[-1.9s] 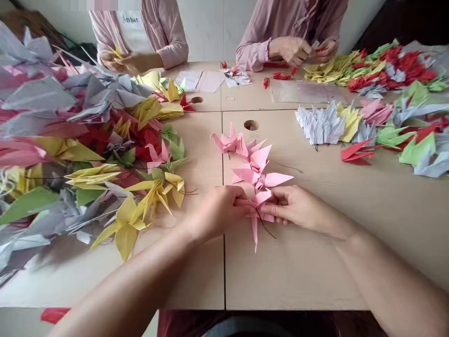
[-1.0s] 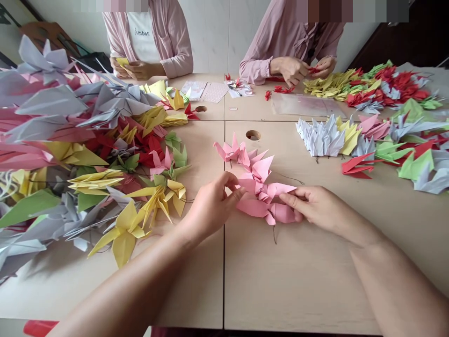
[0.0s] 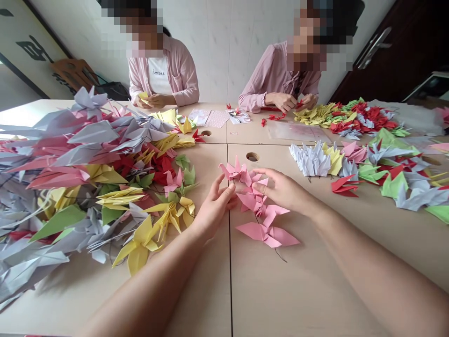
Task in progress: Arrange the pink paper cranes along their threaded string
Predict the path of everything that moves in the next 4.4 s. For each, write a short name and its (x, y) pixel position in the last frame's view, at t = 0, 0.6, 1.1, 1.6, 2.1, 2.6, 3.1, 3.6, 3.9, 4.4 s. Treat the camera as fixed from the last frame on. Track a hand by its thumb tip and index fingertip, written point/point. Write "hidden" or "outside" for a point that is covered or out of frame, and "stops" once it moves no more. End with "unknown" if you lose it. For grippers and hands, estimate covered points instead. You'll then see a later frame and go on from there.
string of pink paper cranes: (257, 203) (251, 213) (249, 214) (252, 214) (254, 213) (255, 214) (257, 212) (257, 209) stops
left hand: (234, 183)/(226, 173) (232, 181)/(232, 175) (230, 180)/(235, 179) (233, 187)/(225, 175) (239, 193)/(231, 176) (244, 205)/(242, 192) (250, 211)/(248, 197) (242, 214)/(241, 191) (241, 214)/(238, 197) (240, 213)/(234, 200)
right hand: (253, 183)/(250, 173) (242, 202)/(235, 195) (241, 172)/(234, 175) (280, 187)/(271, 193) (277, 209)/(281, 218) (274, 214)/(282, 221) (274, 205)/(279, 213) (278, 201)/(282, 207) stops

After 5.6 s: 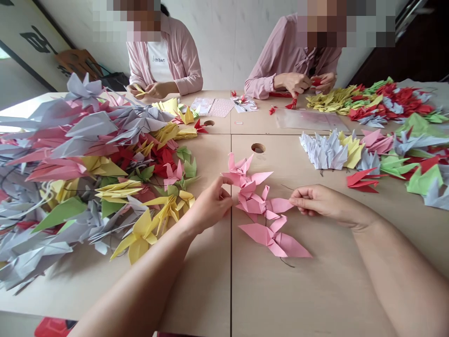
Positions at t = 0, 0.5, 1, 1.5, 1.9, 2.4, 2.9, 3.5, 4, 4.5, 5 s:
string of pink paper cranes: (260, 206) (256, 207) (259, 205) (259, 205) (259, 203) (259, 201) (259, 200) (259, 203) (254, 211) (256, 222) (254, 231)
left hand: (235, 200)/(236, 188) (251, 205)/(251, 207) (256, 214)/(256, 196) (254, 231)/(263, 200) (250, 227)/(257, 195) (252, 228)/(261, 204) (251, 226)/(258, 207) (246, 195)/(242, 192) (240, 183)/(230, 164) (248, 194)/(250, 197) (246, 195)/(244, 193)
right hand: (286, 202)/(296, 210) (293, 191)/(295, 192) (287, 242)/(295, 240) (281, 228)/(288, 233) (288, 235)/(295, 236) (291, 230)/(299, 235) (299, 230)/(299, 230) (279, 195)/(270, 187) (276, 199)/(267, 203) (286, 177)/(274, 185) (283, 182)/(282, 190)

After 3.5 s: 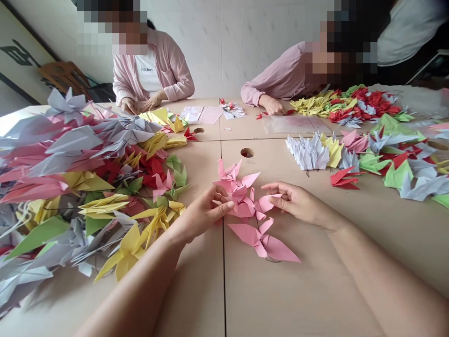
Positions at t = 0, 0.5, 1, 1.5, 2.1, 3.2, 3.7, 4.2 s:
string of pink paper cranes: (249, 209) (244, 217) (247, 227) (245, 237) (246, 240) (249, 244) (249, 245) (257, 247)
left hand: (235, 202)/(232, 199) (229, 190)/(219, 171) (237, 200)/(240, 202) (236, 201)/(234, 199) (234, 203)/(233, 192) (227, 198)/(226, 195) (227, 192)/(225, 189) outside
right hand: (267, 199)/(260, 192) (264, 203)/(257, 207) (273, 182)/(263, 189) (269, 187)/(270, 194) (273, 184)/(273, 190) (263, 193)/(266, 200) (264, 194)/(270, 202) (267, 192)/(269, 196)

